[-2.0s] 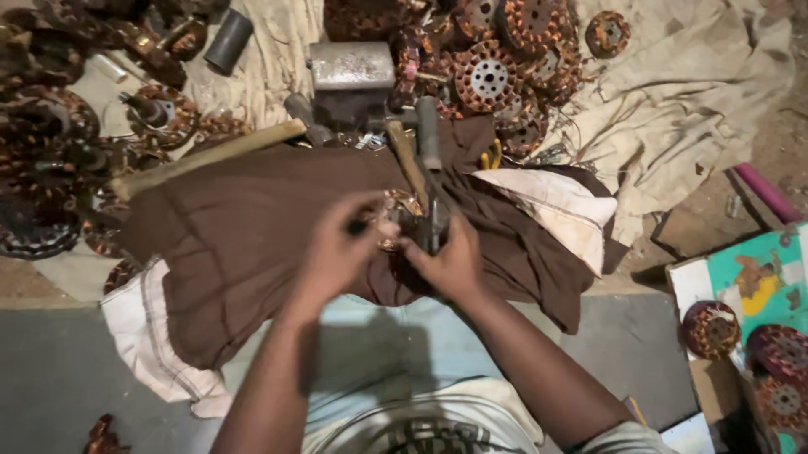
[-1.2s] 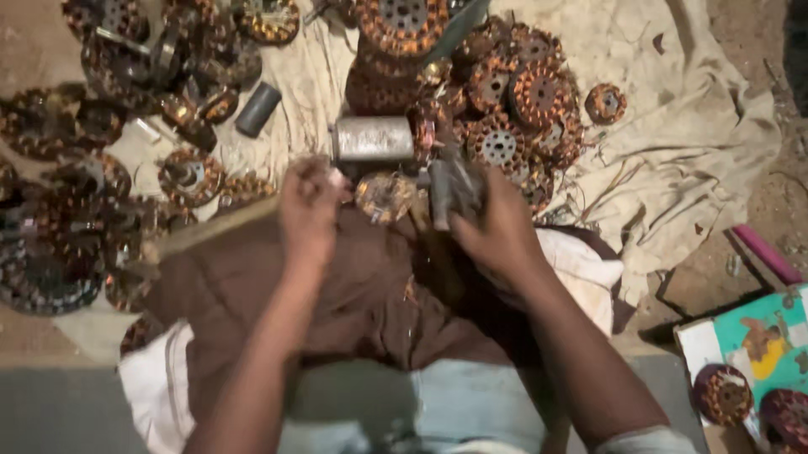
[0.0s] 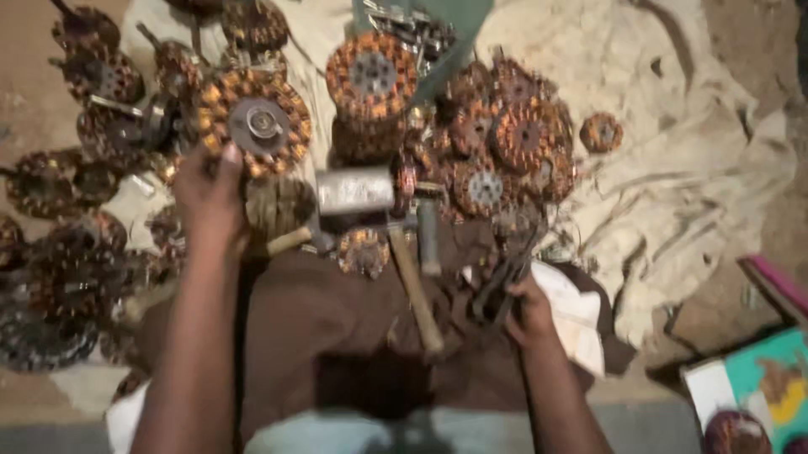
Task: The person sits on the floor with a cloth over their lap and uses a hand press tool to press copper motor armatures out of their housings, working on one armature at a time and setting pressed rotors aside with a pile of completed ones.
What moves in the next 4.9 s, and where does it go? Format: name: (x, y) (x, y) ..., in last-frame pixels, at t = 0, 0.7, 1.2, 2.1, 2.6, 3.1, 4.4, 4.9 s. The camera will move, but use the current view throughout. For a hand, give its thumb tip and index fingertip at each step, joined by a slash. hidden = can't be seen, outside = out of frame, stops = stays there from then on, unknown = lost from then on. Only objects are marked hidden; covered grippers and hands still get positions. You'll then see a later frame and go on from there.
metal hand press (bearing puller) with T-handle: (508, 280) (471, 304) (451, 304) (446, 316) (453, 314) (438, 317) (441, 317) (450, 330)
large copper-wound armature with bearing: (255, 122) (406, 320) (397, 334) stops
left hand: (243, 150)/(241, 149) (381, 326)/(382, 313) (406, 358)/(403, 304) (422, 345)/(414, 300) (420, 347)/(410, 302) (421, 348)/(411, 302) (421, 345)/(413, 299) (418, 353)/(416, 304)
right hand: (514, 285)/(504, 260) (471, 296)/(458, 288) (447, 302)/(433, 293) (466, 317)/(467, 289) (462, 315)/(461, 295) (446, 321)/(451, 293) (446, 321)/(487, 275) (454, 331)/(468, 304)

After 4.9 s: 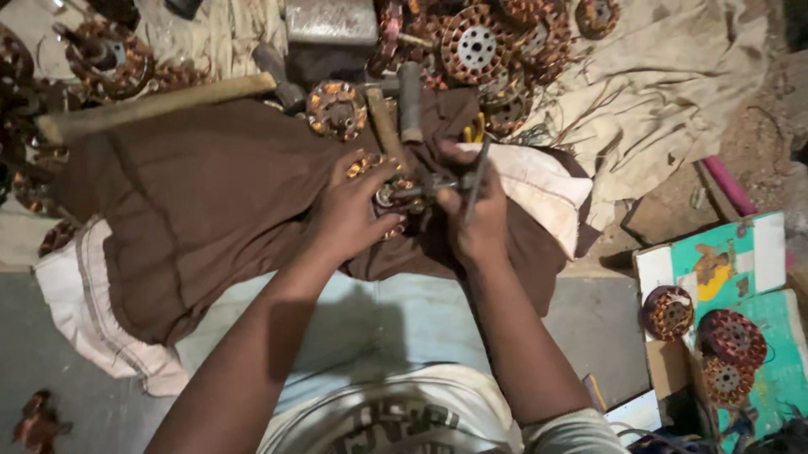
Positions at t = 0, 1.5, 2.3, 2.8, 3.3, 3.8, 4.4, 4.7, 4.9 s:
metal hand press (bearing puller) with T-handle: (432, 189) (416, 174) (426, 176) (429, 189) (430, 179) (433, 176) (437, 179) (432, 169) (433, 169)
left hand: (393, 221)/(395, 167) (397, 209)/(389, 156) (401, 209)/(391, 154) (397, 214)/(395, 161) (405, 212)/(398, 160) (408, 211)/(400, 158) stops
right hand: (436, 188)/(452, 164) (430, 177)/(425, 158) (456, 192)/(484, 143) (477, 155)/(481, 102) (472, 179)/(464, 132) (468, 168)/(462, 141) (473, 162)/(474, 122) (488, 180)/(464, 146) (473, 164)/(476, 145)

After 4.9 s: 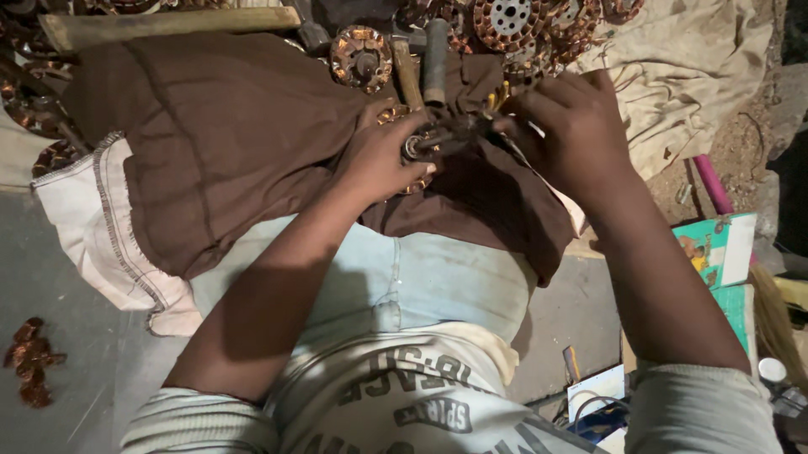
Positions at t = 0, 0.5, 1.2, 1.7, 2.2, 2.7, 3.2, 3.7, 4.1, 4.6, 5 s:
right hand: (505, 128)/(511, 109) (512, 128)/(513, 109) (506, 120)/(509, 69) (523, 135)/(515, 65) (514, 109)/(515, 53) (499, 122)/(497, 72) (501, 102)/(494, 75) (500, 105)/(496, 73) (508, 121)/(497, 99) (521, 118)/(491, 110) (525, 117)/(506, 70)

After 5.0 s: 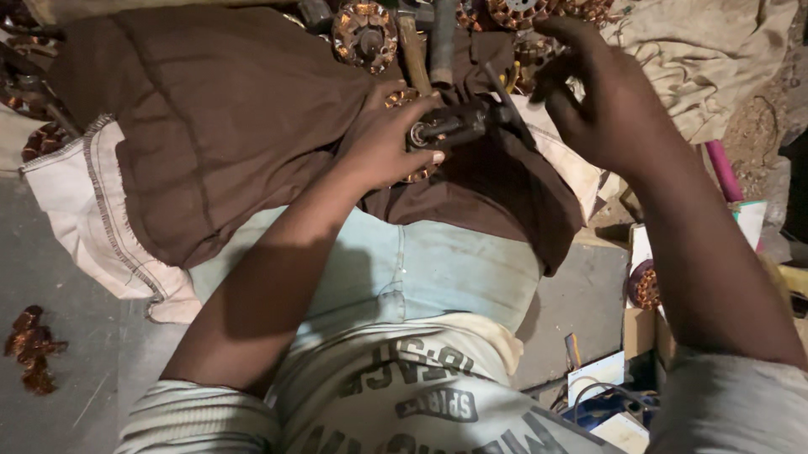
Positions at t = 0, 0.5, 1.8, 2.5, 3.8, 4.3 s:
metal hand press (bearing puller) with T-handle: (467, 122) (467, 134) (465, 121) (460, 122) (456, 134) (470, 134)
left hand: (436, 160)/(437, 99) (434, 163)/(441, 104) (437, 160)/(439, 102) (437, 159)/(438, 100) (439, 162)/(441, 107) (465, 154)/(474, 123)
right hand: (539, 101)/(521, 51) (520, 91)/(527, 20) (526, 121)/(522, 54) (507, 124)/(520, 56) (472, 113)/(482, 86) (487, 132)/(497, 80)

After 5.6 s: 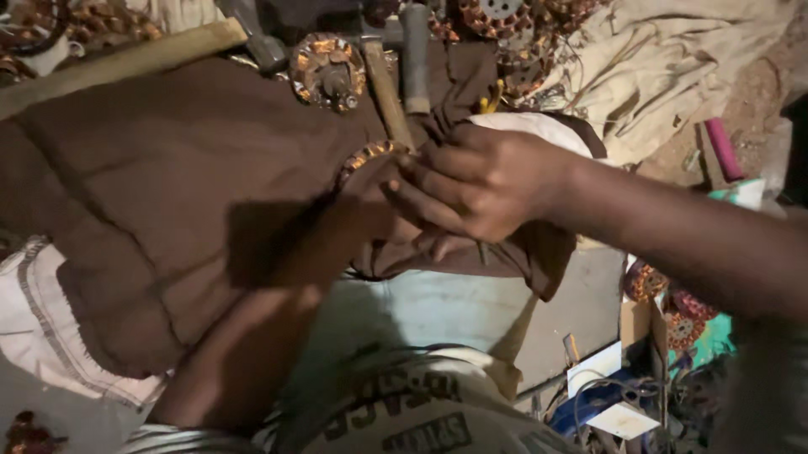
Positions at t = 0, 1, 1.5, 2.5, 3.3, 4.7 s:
metal hand press (bearing puller) with T-handle: (417, 202) (432, 220) (437, 198) (436, 200) (434, 182) (423, 156)
left hand: (443, 212)/(438, 188) (439, 196)/(419, 200) (437, 212)/(431, 183) (449, 212)/(449, 184) (442, 212)/(440, 190) (421, 201)/(428, 165)
right hand: (427, 249)/(399, 180) (433, 197)/(451, 153) (434, 225)/(452, 163) (436, 222)/(420, 203) (417, 188)/(431, 139) (465, 167)/(470, 155)

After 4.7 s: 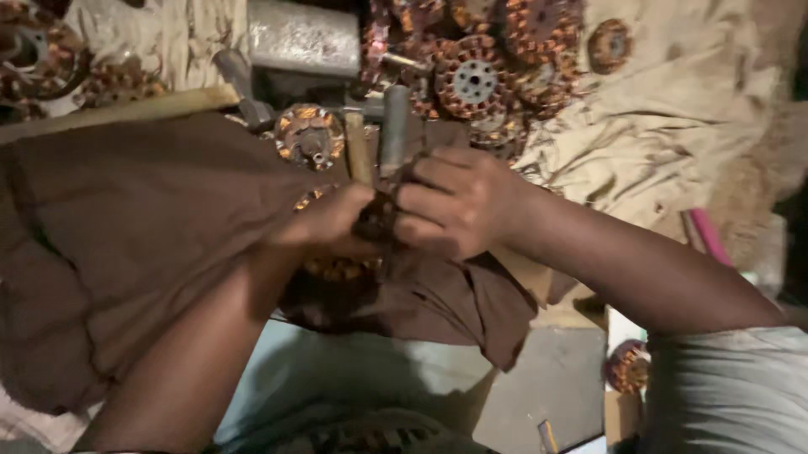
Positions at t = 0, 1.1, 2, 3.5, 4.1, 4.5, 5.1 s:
metal hand press (bearing puller) with T-handle: (383, 217) (397, 251) (413, 281) (385, 403) (381, 315) (381, 325) (381, 345)
large copper-wound armature with bearing: (336, 235) (336, 236) (330, 248) (326, 410) hidden hidden hidden
left hand: (383, 260)/(396, 226) (409, 270)/(405, 242) (404, 291)/(415, 255) outside/(391, 434) (394, 391)/(412, 360) (409, 338)/(428, 310) (373, 336)/(409, 274)
right hand: (412, 231)/(414, 220) (409, 259)/(406, 223) (433, 266)/(435, 248) outside (415, 352)/(414, 337) unknown

